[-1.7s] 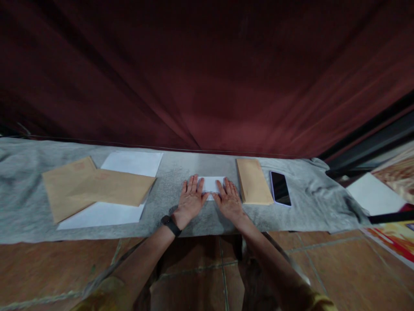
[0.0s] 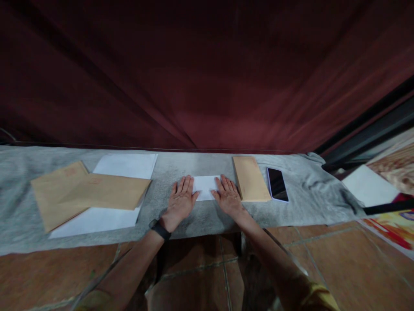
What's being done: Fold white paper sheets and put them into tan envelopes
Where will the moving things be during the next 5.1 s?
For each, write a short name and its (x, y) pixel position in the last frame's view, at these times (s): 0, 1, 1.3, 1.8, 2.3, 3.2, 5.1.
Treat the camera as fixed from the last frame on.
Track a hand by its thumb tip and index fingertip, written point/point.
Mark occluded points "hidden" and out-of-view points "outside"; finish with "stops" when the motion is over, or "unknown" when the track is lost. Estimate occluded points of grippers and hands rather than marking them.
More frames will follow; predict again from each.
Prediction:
tan envelope: (107, 191) (107, 191) (108, 192) (161, 182) (181, 191) (186, 196) (192, 196)
left hand: (197, 192)/(193, 179) (198, 203)/(193, 188) (150, 194)/(138, 188) (185, 195)/(185, 195) (205, 206)/(201, 179) (195, 218)/(200, 181) (199, 207)/(217, 191)
right hand: (213, 192)/(217, 179) (215, 191)/(219, 178) (215, 191)/(219, 180) (209, 184)/(205, 181) (210, 191)/(204, 188) (210, 193)/(207, 191) unknown

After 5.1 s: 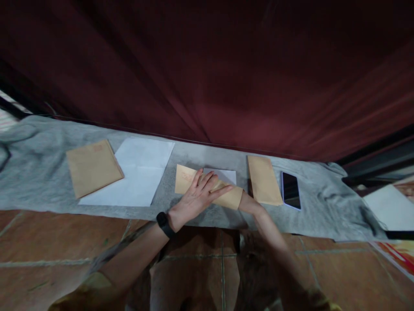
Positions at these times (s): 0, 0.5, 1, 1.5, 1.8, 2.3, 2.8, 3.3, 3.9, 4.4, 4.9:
folded white paper: (223, 177) (223, 177) (223, 177) (225, 182) (222, 181) (225, 178) (238, 170) (235, 175) (233, 174) (229, 177) (230, 177)
tan envelope: (208, 187) (209, 191) (200, 189) (188, 182) (183, 179) (183, 178) (185, 175) (186, 171) (190, 171) (197, 174) (198, 173)
left hand: (211, 198)/(232, 186) (206, 205)/(227, 188) (200, 201)/(216, 179) (190, 196)/(194, 166) (187, 194)/(190, 165) (187, 192)/(190, 162) (189, 188)/(191, 160) (190, 183)/(195, 159) (193, 182)/(199, 159) (199, 185)/(204, 161) (201, 186)/(205, 163)

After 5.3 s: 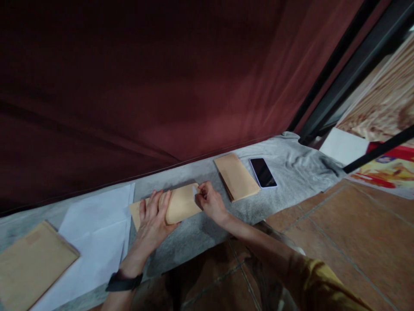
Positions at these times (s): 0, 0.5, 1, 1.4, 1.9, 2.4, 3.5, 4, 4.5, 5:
tan envelope: (166, 206) (167, 208) (168, 208) (176, 185) (177, 188) (183, 195) stops
left hand: (178, 218)/(168, 193) (179, 219)/(170, 194) (178, 219)/(172, 194) (180, 209)/(163, 190) (195, 211)/(186, 198) (182, 223)/(172, 204) (182, 223)/(189, 214) (184, 221)/(188, 214) (194, 230)/(198, 216) (196, 236)/(192, 218)
right hand: (200, 196)/(198, 189) (200, 198)/(197, 197) (198, 201)/(198, 200) (201, 195)/(203, 192) (198, 201)/(200, 198) (205, 211)/(201, 197) (200, 215)/(192, 210) (199, 212)/(195, 211) (199, 209)/(196, 209) (194, 236)/(189, 217)

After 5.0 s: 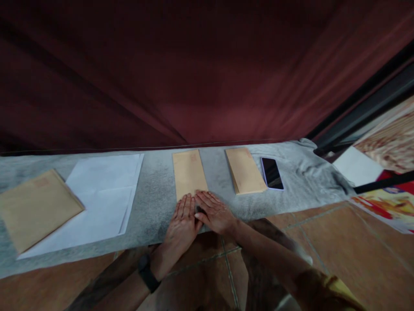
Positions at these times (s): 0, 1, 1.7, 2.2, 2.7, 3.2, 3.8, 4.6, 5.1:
tan envelope: (190, 175) (192, 175) (191, 175) (190, 175) (189, 174) (198, 160) (199, 172) (196, 177) (196, 174)
left hand: (197, 216)/(196, 200) (191, 213)/(188, 201) (186, 212)/(187, 202) (185, 201)/(176, 187) (191, 198)/(189, 197) (196, 194)/(195, 187) (197, 198)/(197, 189) (184, 198)/(186, 186) (205, 211)/(202, 194)
right hand: (196, 217)/(194, 197) (193, 225)/(192, 202) (200, 217)/(203, 195) (203, 208)/(203, 195) (204, 202)/(200, 193) (214, 182)/(210, 180) (203, 197)/(201, 200) (199, 220)/(195, 201) (201, 218)/(197, 201)

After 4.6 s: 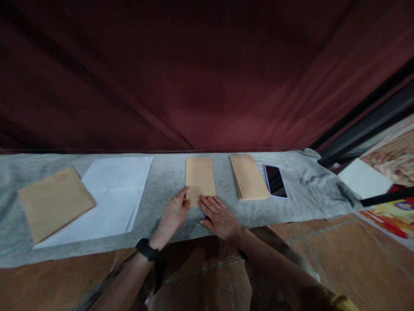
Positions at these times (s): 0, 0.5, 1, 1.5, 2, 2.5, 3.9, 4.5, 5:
left hand: (188, 201)/(189, 190) (208, 214)/(205, 197) (208, 225)/(203, 203) (207, 228)/(198, 204) (199, 224)/(201, 205) (198, 225)/(200, 205) (201, 226)/(191, 207) (194, 227)/(192, 208) (197, 224)/(193, 207)
right hand: (201, 223)/(198, 204) (203, 222)/(200, 204) (205, 223)/(205, 202) (209, 223)/(211, 200) (199, 227)/(202, 204) (199, 223)/(203, 203) (210, 220)/(215, 204) (194, 217)/(195, 204) (204, 219)/(206, 203)

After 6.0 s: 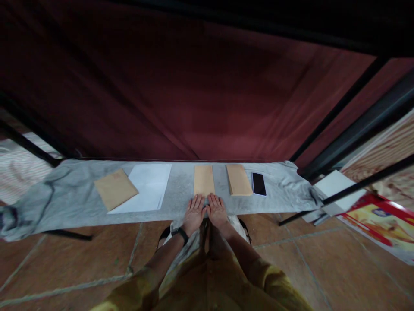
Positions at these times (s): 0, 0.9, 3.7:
tan envelope: (204, 181) (203, 181) (238, 178)
left hand: (204, 209)/(203, 199) (206, 210)/(206, 200) (232, 191)/(233, 186)

